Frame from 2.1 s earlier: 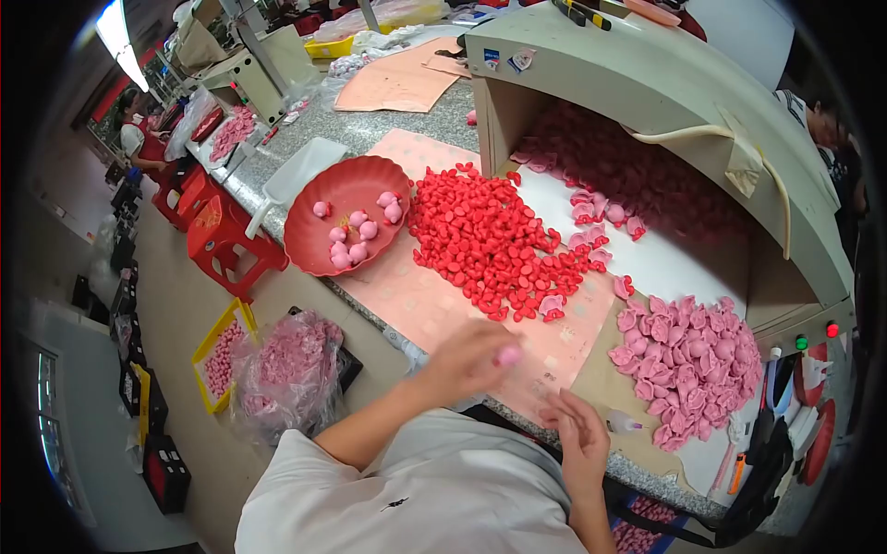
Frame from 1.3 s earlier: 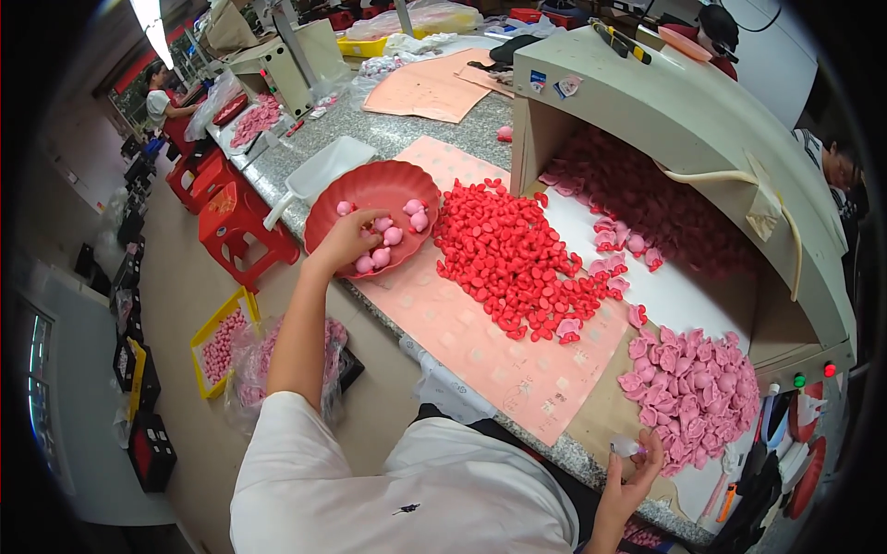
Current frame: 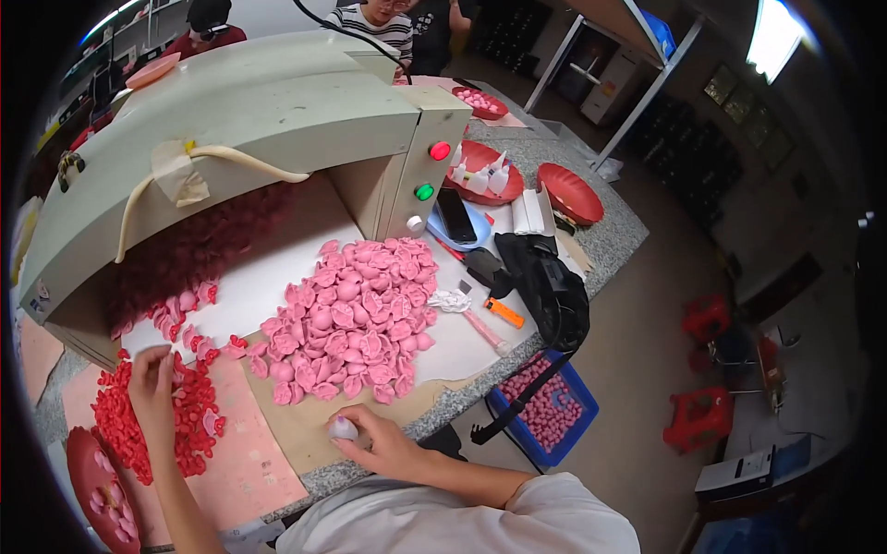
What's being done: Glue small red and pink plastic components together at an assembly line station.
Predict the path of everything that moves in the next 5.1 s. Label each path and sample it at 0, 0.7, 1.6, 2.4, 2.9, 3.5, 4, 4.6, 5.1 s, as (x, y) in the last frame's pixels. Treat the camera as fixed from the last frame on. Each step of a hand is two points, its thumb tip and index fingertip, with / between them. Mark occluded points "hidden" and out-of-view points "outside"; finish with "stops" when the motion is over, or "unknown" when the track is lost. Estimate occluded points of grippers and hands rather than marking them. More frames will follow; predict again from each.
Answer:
small glue bottle: (342, 429) (284, 483) (285, 457) (288, 465) (291, 465) (292, 464) stops
left hand: (169, 362)/(165, 350) (248, 479)/(241, 457) (230, 485)/(243, 462) (241, 475)/(261, 461) stops
right hand: (339, 443)/(336, 420) (285, 493)/(271, 468) (293, 459)/(296, 442) (288, 469)/(296, 450) (289, 467)/(296, 452) (289, 466)/(295, 452) (290, 461)/(298, 448) stops

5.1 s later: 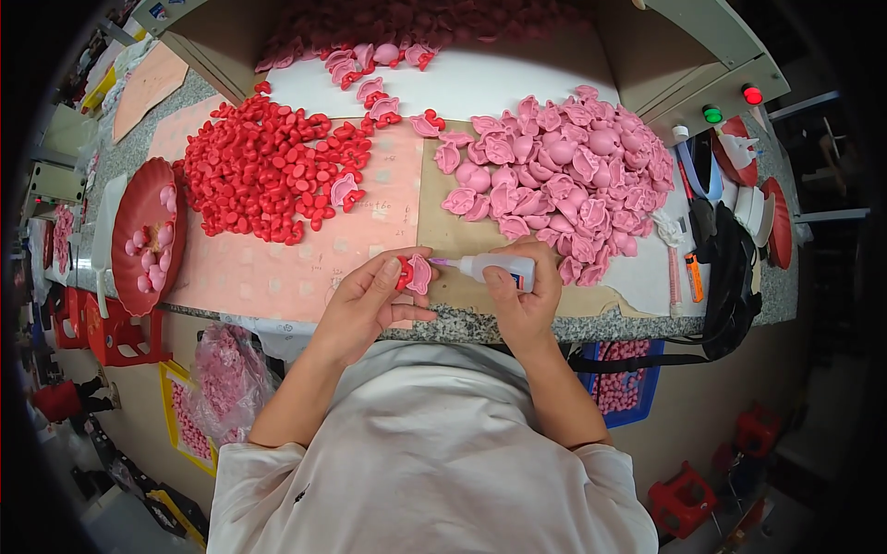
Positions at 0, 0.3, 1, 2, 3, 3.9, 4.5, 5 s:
small glue bottle: (493, 270) (492, 271) (494, 272) (495, 269) (487, 274) (485, 276) (486, 276) (480, 285)
pink half shell with red feet: (414, 274) (412, 271) (412, 263) (408, 259) stops
left hand: (389, 258)/(424, 253) (389, 259)/(423, 250) (392, 267)/(411, 240) (399, 277)/(405, 233) (397, 277)/(403, 237) unknown
right hand: (480, 268)/(500, 257) (479, 270)/(498, 256) (473, 275)/(499, 258) (474, 271)/(501, 257) (470, 277)/(493, 260) (463, 281)/(490, 260) (469, 281)/(491, 262) (463, 291)/(484, 269)

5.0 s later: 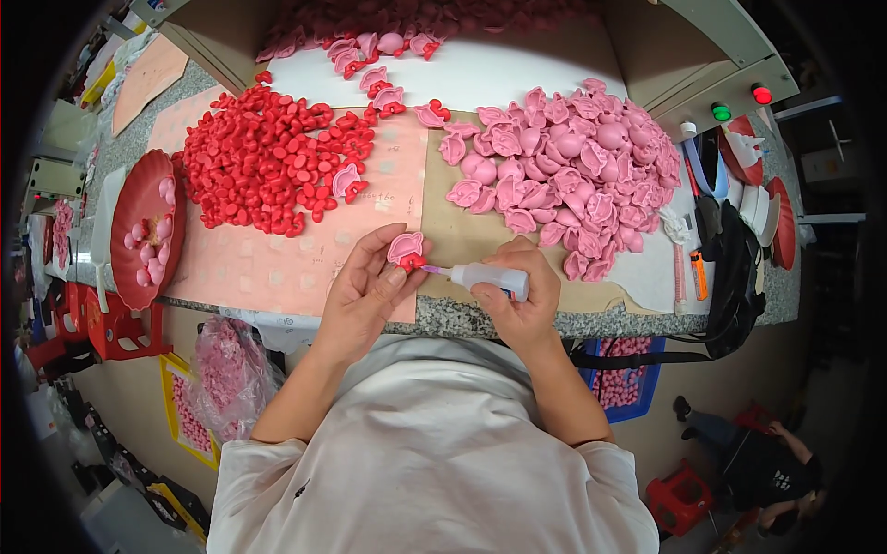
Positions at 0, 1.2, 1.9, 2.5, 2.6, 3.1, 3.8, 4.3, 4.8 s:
small glue bottle: (486, 280) (511, 255) (505, 246) (678, 277) (676, 265) (664, 271) stops
pink half shell with red feet: (406, 251) (397, 254) (399, 245) (407, 251) (395, 254) (347, 271) (374, 273) (387, 297) (398, 311)
plain pink half shell: hidden hidden hidden hidden hidden hidden (457, 263) (422, 297) (410, 310)
left hand: (399, 268)/(404, 227) (386, 271)/(395, 229) (370, 259)/(395, 223) (380, 261)/(399, 226) (369, 263)/(393, 228) (326, 282)/(356, 245) (350, 285)/(371, 246) (362, 301)/(392, 267) (377, 305)/(407, 283)
right hand: (471, 286)/(492, 264) (494, 261)/(514, 246) (518, 264)/(535, 233) (675, 262)/(695, 263) (680, 272)/(700, 273) (474, 227)/(473, 212) (466, 281)/(460, 252) (430, 319)/(424, 281) (420, 330)/(412, 297)

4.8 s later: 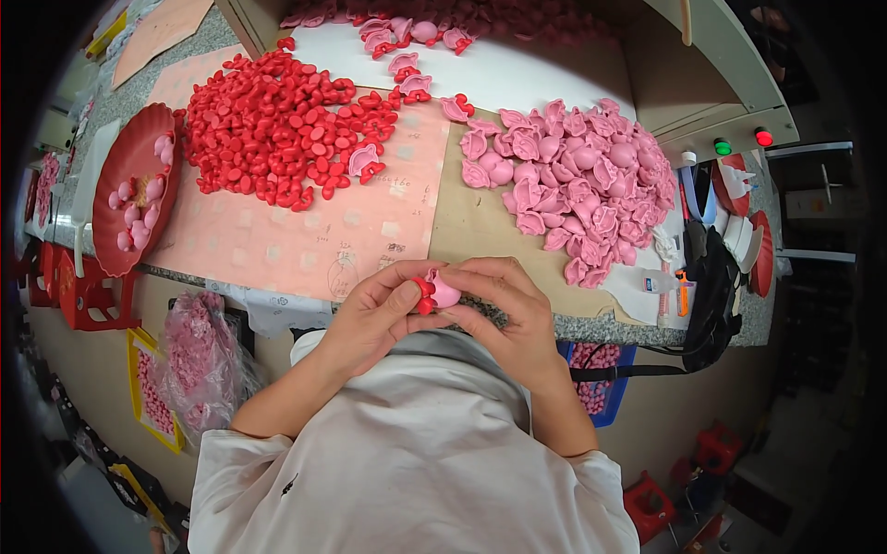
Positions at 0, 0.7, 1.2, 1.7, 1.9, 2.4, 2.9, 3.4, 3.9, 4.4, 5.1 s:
pink half shell with red feet: (428, 291) (435, 299) (455, 309) (468, 309) (466, 311) (482, 306) (469, 325) (466, 322) (465, 310) (458, 301) (461, 303)
plain pink half shell: (445, 291) (449, 298) (465, 307) (479, 315) (477, 317) (487, 317) (476, 328) (474, 322) (474, 309) (466, 300) (469, 293)
left hand: (408, 282)/(437, 263) (421, 291)/(443, 270) (439, 318)/(450, 290) (466, 342)/(476, 295) (462, 349)/(473, 294) (456, 300)/(469, 292) (456, 324)/(456, 310) (455, 315)/(451, 309) (454, 302)/(446, 296) (448, 296)/(442, 281) (450, 301)/(444, 279)
right hand: (451, 312)/(450, 277) (455, 323)/(455, 284) (465, 333)/(463, 283) (472, 329)/(470, 285) (472, 331)/(466, 292) (498, 315)/(465, 294) (483, 335)/(455, 311) (477, 334)/(453, 305) (476, 323)/(451, 294) (470, 304)/(442, 286) (468, 303)/(441, 282)

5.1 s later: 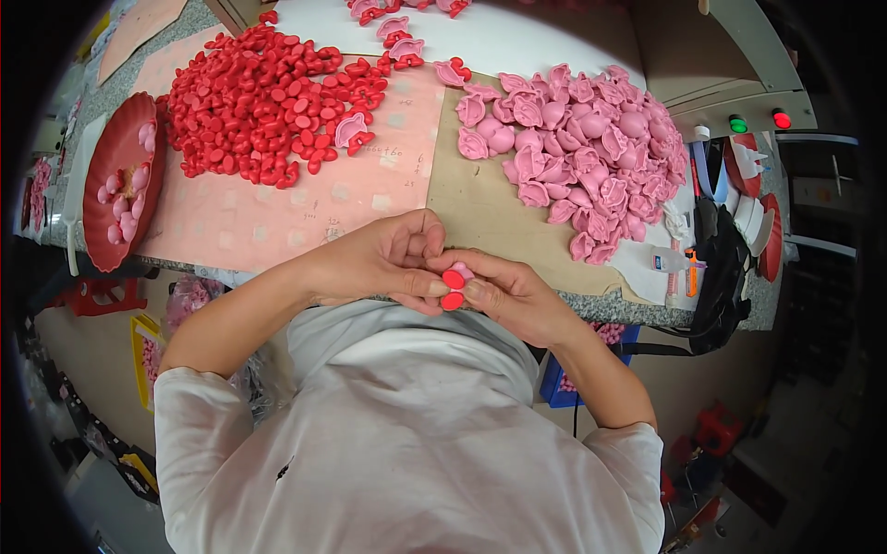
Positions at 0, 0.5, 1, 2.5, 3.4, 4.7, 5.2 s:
pink half shell with red feet: (455, 285) (454, 288) (456, 292) (445, 278) (478, 244) (465, 413) (445, 421)
plain pink half shell: (463, 274) (462, 275) (464, 279) (458, 277) (483, 239) (458, 407) (439, 415)
left hand: (441, 284)/(436, 259) (437, 286)/(429, 258) (438, 289)/(428, 260) (439, 293)/(436, 265) (442, 237)/(458, 218) (411, 451)/(456, 378) (396, 458)/(437, 398)
right hand: (462, 285)/(433, 261) (460, 290)/(433, 265) (463, 295)/(435, 270) (461, 291)/(461, 270) (483, 265)/(502, 223) (489, 420)/(469, 357) (471, 425)/(458, 370)

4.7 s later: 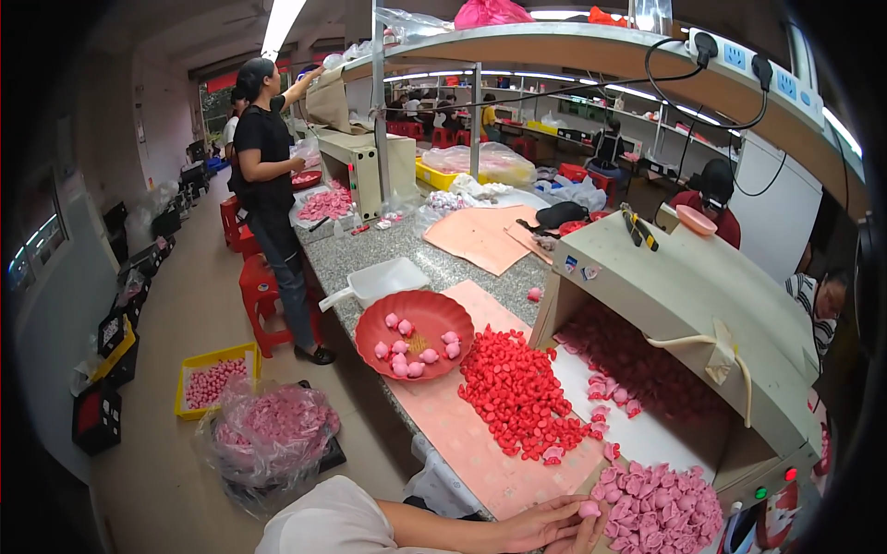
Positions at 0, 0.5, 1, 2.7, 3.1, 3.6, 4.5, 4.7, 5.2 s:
left hand: (580, 506)/(595, 498) (572, 508)/(586, 504) (565, 504)/(580, 502) (568, 501)/(583, 502) (567, 500)/(582, 500) (567, 500)/(581, 499) (564, 500)/(578, 499) (562, 499)/(576, 498) (574, 499)/(587, 500)

